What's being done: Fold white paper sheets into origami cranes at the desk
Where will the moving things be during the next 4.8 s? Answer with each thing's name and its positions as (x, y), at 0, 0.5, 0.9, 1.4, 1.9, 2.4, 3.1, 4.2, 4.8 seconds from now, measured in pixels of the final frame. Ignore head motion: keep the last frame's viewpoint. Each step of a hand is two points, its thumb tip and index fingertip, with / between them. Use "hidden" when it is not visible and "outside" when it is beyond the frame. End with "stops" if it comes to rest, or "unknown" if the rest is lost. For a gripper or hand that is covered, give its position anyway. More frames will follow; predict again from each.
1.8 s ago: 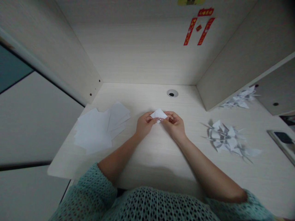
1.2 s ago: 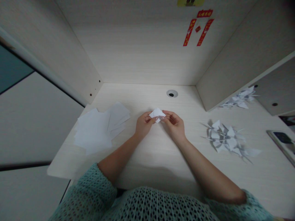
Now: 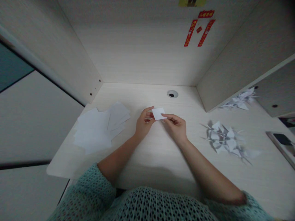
left hand: (156, 119)/(153, 107) (156, 118)/(158, 115) (157, 117)/(157, 115) (156, 116)/(156, 114) (155, 116)/(155, 114) (158, 117)/(157, 115) (157, 116)/(152, 118) (161, 120)/(158, 114) (160, 119)/(158, 116)
right hand: (163, 119)/(162, 115) (162, 119)/(162, 116) (161, 119)/(161, 117) (162, 118)/(161, 117) (163, 117)/(165, 111) (162, 118)/(163, 117) (162, 118)/(163, 117) (163, 118)/(170, 120) (162, 117)/(170, 122)

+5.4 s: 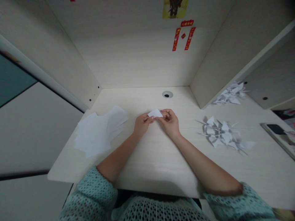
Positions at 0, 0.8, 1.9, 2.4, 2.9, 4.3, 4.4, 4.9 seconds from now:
folded white origami paper: (155, 114) (156, 114) (156, 121) (155, 116) (156, 116) (158, 113) stops
right hand: (156, 118)/(161, 112) (161, 114)/(160, 110) (160, 122)/(154, 119) (160, 118)/(157, 112) (158, 120)/(158, 116) (160, 117)/(160, 116) stops

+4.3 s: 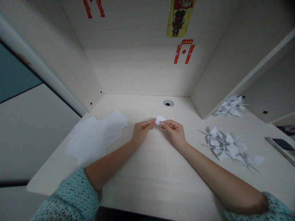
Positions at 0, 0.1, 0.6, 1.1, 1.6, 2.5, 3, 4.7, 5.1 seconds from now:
folded white origami paper: (160, 120) (160, 120) (160, 120) (159, 120) (159, 122) (158, 121) (160, 123) (164, 124) (165, 125)
left hand: (155, 124)/(155, 119) (155, 123)/(156, 119) (155, 123)/(155, 118) (155, 123)/(155, 116) (158, 125)/(159, 128) (158, 125)/(158, 128) (160, 129)/(159, 131) stops

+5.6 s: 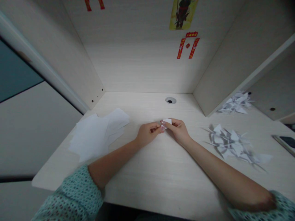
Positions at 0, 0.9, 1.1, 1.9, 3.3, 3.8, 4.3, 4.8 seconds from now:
folded white origami paper: (166, 123) (166, 122) (165, 120) (160, 126) (156, 119) (156, 119) stops
left hand: (164, 128)/(163, 132) (164, 128)/(163, 133) (163, 125)/(161, 130) (158, 120)/(159, 127) (153, 118)/(153, 119) (152, 117)/(153, 118) (159, 123)/(156, 113) (159, 123)/(157, 115)
right hand: (162, 123)/(162, 125) (164, 121)/(164, 117) (164, 120)/(166, 112) (164, 122)/(158, 122) (162, 127)/(157, 121) (162, 126)/(159, 124) (161, 125)/(161, 126) (163, 122)/(164, 123)

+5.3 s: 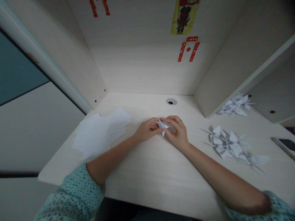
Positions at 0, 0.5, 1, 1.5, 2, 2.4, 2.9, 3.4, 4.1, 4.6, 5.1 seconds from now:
folded white origami paper: (163, 126) (162, 126) (159, 123) (157, 121) (157, 122) (158, 122) (156, 123) (156, 121) (158, 124) (158, 122) (163, 125)
left hand: (166, 130)/(163, 124) (164, 128)/(163, 123) (161, 125)/(160, 120) (160, 127)/(158, 117) (159, 126)/(159, 117) (159, 126)/(159, 118) (156, 123)/(159, 125) (155, 121)/(157, 116) (155, 123)/(157, 116) (157, 123)/(158, 118) (159, 129)/(164, 119)

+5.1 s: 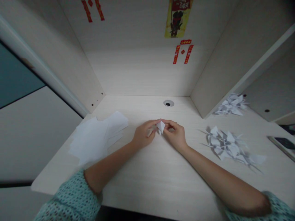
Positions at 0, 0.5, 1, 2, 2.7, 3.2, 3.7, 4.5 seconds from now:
left hand: (157, 131)/(161, 122) (156, 129)/(160, 123) (158, 131)/(161, 127) (157, 128)/(157, 120) (157, 128)/(158, 120) (156, 128)/(154, 116) (157, 129)/(157, 121) (159, 129)/(157, 128)
right hand: (163, 128)/(160, 121) (158, 130)/(157, 121) (159, 128)/(157, 123) (161, 127)/(159, 123) (160, 128)/(155, 125) (160, 129)/(154, 124) (160, 127)/(159, 124) (160, 126)/(159, 123)

